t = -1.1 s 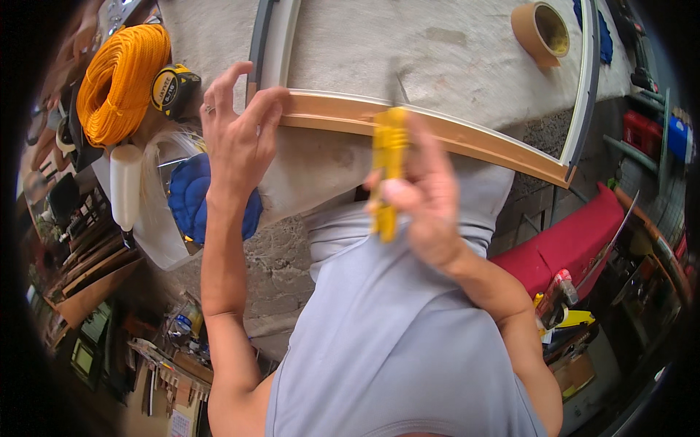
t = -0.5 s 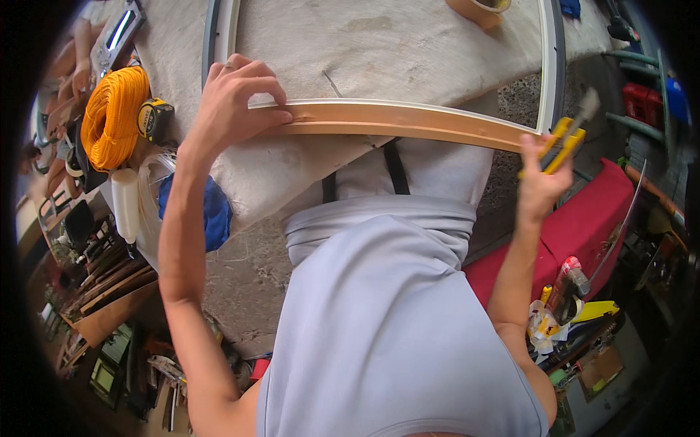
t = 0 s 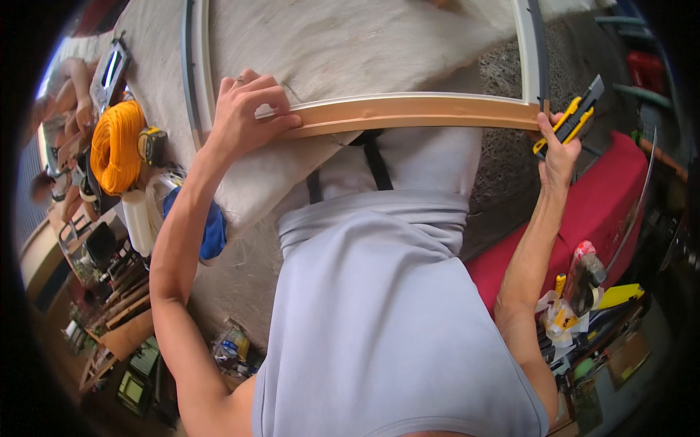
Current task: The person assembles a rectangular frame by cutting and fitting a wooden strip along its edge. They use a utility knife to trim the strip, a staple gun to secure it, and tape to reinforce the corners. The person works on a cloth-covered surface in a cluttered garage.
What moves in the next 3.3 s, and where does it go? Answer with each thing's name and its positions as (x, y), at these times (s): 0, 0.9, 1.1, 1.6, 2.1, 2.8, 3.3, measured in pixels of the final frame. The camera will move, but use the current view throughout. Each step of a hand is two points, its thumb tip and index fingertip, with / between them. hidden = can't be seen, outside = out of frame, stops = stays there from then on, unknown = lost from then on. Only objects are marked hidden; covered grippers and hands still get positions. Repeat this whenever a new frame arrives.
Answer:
rectangular metal frame with a tan taped edge: (366, 44) outside outside outside outside stops
yellow utility knife: (570, 119) (572, 112) (568, 91) (613, 59) outside outside outside
left hand: (296, 121)/(277, 115) (378, 36)/(353, 16) (206, 42)/(177, 54) (218, 85)/(205, 103) (312, 89)/(288, 83) (275, 73)/(275, 73) (256, 20)/(264, 24)
right hand: (541, 116)/(551, 117) (532, 115)/(546, 114) (534, 105)/(549, 99) (581, 77)/(594, 67) outside outside (317, 184)/(328, 122)

